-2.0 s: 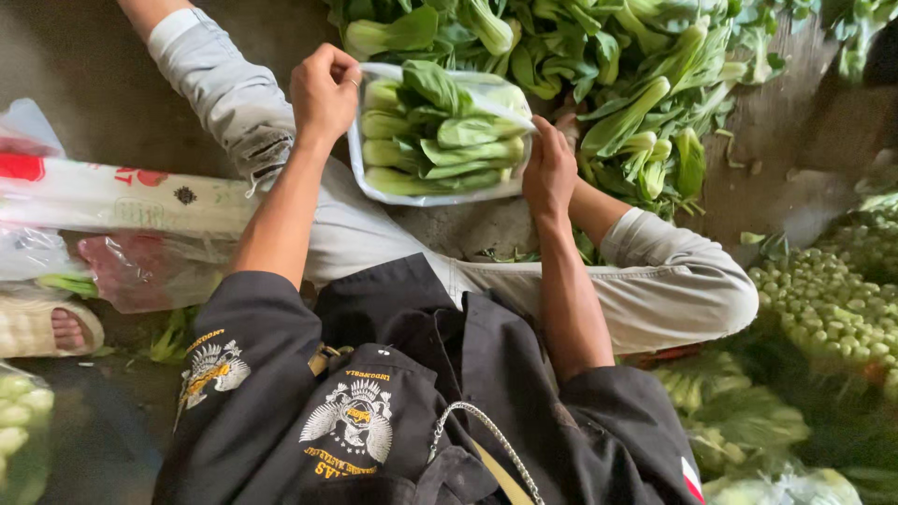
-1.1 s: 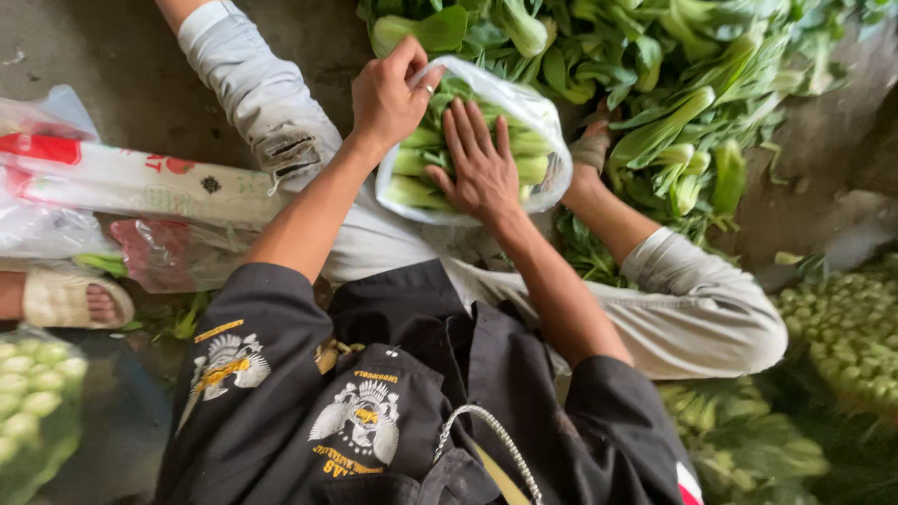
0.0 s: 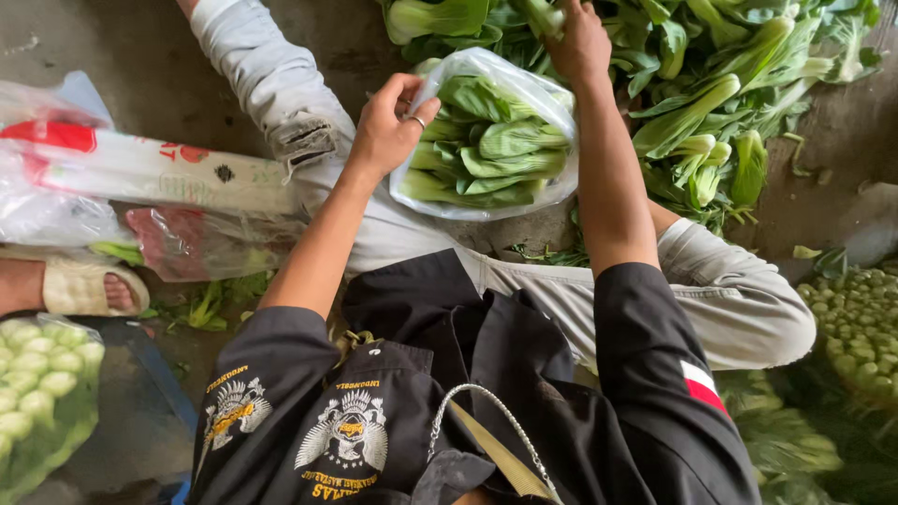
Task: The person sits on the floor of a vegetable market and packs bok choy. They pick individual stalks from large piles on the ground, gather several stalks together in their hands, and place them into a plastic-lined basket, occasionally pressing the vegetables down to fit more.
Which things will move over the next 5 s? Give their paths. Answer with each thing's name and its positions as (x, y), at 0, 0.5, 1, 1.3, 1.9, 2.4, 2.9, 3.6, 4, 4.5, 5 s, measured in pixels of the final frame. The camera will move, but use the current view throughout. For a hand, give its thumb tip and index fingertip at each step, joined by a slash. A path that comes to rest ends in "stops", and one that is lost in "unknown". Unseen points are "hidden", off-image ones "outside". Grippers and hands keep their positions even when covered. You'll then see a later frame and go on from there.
bok choy stalk: (542, 17) outside (653, 49) (649, 57) (703, 84) (583, 21) stops
bok choy stalk: (436, 18) (436, 18) (436, 18) (436, 18) (436, 18) outside (540, 102) (517, 92) (520, 81) (499, 94) hidden
left hand: (439, 103)/(428, 84) (468, 53)/(459, 47) (609, 126)/(612, 36) (492, 51)/(492, 21) (417, 26)/outside (385, 17)/outside (466, 54)/outside (444, 64)/(450, 59) (439, 58)/(442, 45) (418, 74)/(418, 74) (425, 107)/(427, 83)
right hand: (532, 32)/outside outside (660, 69)/outside (671, 20)/outside (740, 34)/(737, 39) (597, 15)/outside (509, 148)/(542, 49) (444, 116)/(445, 78) (441, 98)/(443, 59) (424, 138)/(412, 109) (463, 131)/(455, 111)

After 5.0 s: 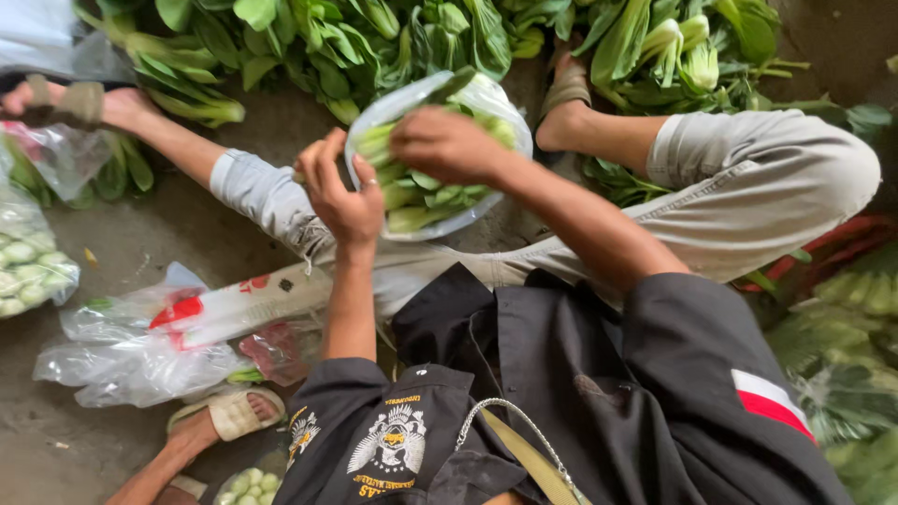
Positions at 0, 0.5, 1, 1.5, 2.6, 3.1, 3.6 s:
clear plastic bag of bok choy: (439, 157) (437, 149) (437, 148) (443, 149) (420, 91) stops
left hand: (366, 160)/(356, 142) (462, 130)/(442, 94) (450, 147)/(442, 121) (371, 186)/(364, 177) (301, 52)/(276, 56) (355, 133)/(306, 95) (428, 164)/(428, 157)
right hand: (414, 159)/(395, 148) (475, 72)/(462, 43) (493, 51)/(503, 16) (518, 144)/(531, 100) (491, 29)/outside (517, 58)/outside (518, 70)/(526, 14)

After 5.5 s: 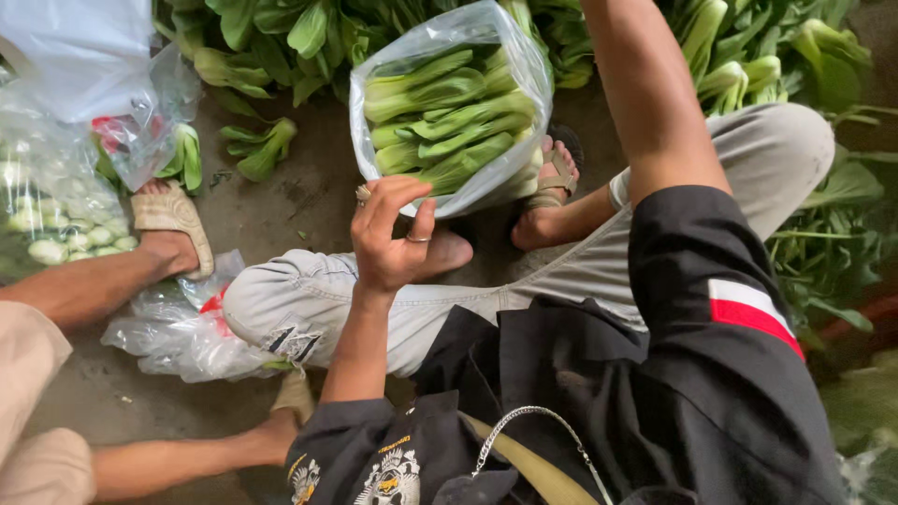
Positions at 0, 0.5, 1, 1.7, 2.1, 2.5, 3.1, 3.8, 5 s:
clear plastic bag of bok choy: (452, 112) (452, 112) (452, 112) (452, 112) (452, 112) (452, 112) (452, 112) (485, 151) (499, 163)
bok choy stalk: hidden (329, 135) (402, 158) (384, 237) (420, 222) (403, 244) (446, 110) (473, 151) hidden
bok choy stalk: hidden hidden (375, 123) (487, 210) (482, 226) (459, 249) (461, 135) (479, 176) hidden
left hand: (433, 197)/(424, 185) (469, 132)/(379, 70) (434, 169)/(354, 106) (416, 251)/(382, 206) (435, 243)/(392, 194) (438, 309)/(376, 218) (464, 167)/(430, 81) (485, 201)/(483, 117) (457, 219)/(465, 168)

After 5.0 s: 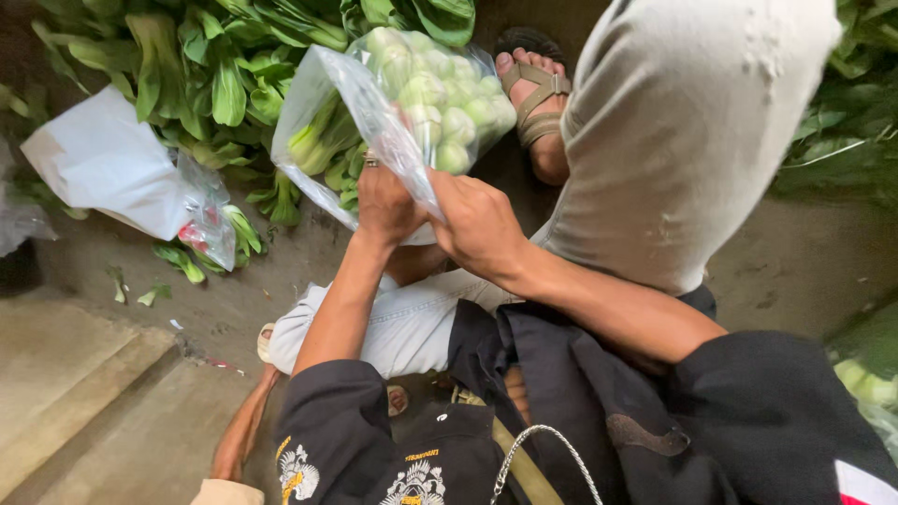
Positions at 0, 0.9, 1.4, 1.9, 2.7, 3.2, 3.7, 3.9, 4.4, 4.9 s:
clear plastic bag of bok choy: (393, 126) (445, 137) (438, 130) (444, 130) (426, 145) (428, 145) (442, 133) (452, 122) stops
left hand: (434, 182)/(405, 130) (493, 207)/(472, 168) (477, 201)/(463, 165) (501, 188)/(480, 134) (495, 176)/(479, 131) (499, 155)/(491, 121) (424, 217)/(408, 219) (461, 201)/(458, 203) (433, 227)/(438, 236) (436, 203)/(436, 192)
right hand: (435, 217)/(422, 176) (509, 250)/(504, 215) (500, 253)/(490, 220) (493, 240)/(499, 197) outside (490, 36)/(511, 18) (588, 92)/(575, 85) (601, 54)/(583, 54) (578, 56)/(566, 46) outside/(528, 0)

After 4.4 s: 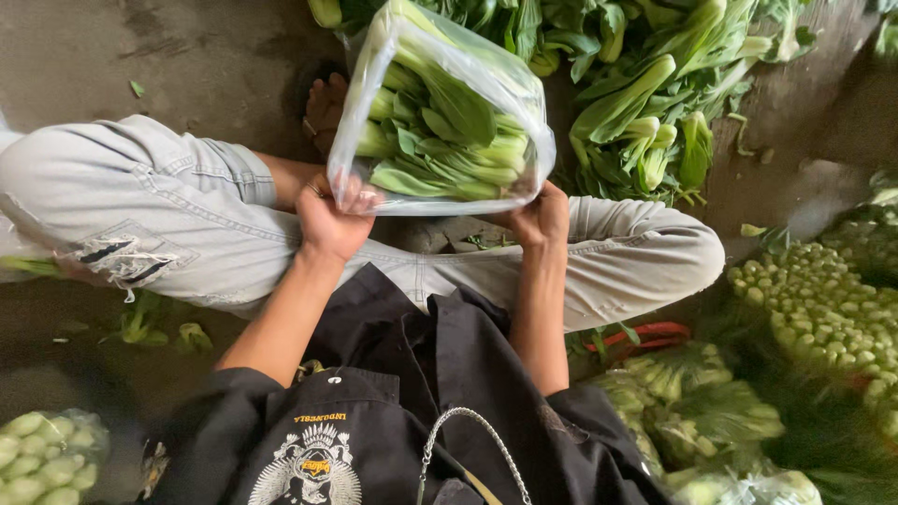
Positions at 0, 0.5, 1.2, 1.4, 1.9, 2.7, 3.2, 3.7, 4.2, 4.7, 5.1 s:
left hand: (329, 173)/(335, 185) (351, 156)/(357, 146) (376, 47)/(346, 3) outside (404, 204)/(379, 212) (340, 103)/(299, 22) (492, 231)/(484, 185) (488, 220)/(491, 196) (386, 192)/(388, 157) (387, 201)/(372, 174) (376, 113)/(330, 13)
right hand: (532, 170)/(526, 156) (554, 109)/(541, 114) (494, 185)/(523, 179) (498, 214)/(513, 200) (543, 96)/(560, 77) (498, 188)/(508, 172) (510, 109)/(539, 75) (523, 72)/(527, 61) (443, 65)/(443, 11) (395, 5)/outside (504, 135)/(532, 92)

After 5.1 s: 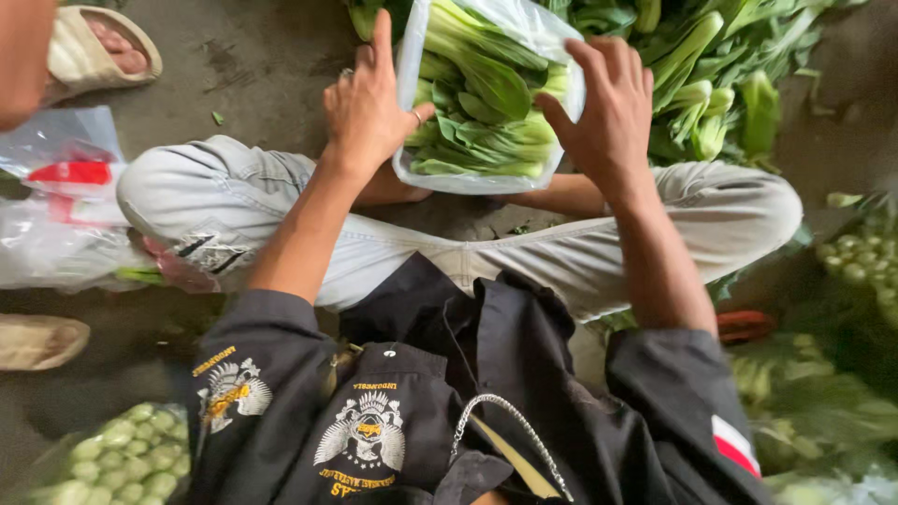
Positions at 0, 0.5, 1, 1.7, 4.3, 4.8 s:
clear plastic bag of bok choy: (484, 95) (483, 99) (488, 91) (495, 112) stops
bok choy stalk: hidden hidden hidden hidden outside (454, 57)
bok choy stalk: hidden hidden hidden hidden outside (624, 26)
left hand: (418, 103)/(371, 14) (405, 60)/outside unknown
right hand: (541, 105)/(566, 56) (512, 220)/(519, 188) (568, 80)/outside (598, 35)/(629, 12) outside (609, 117)/outside

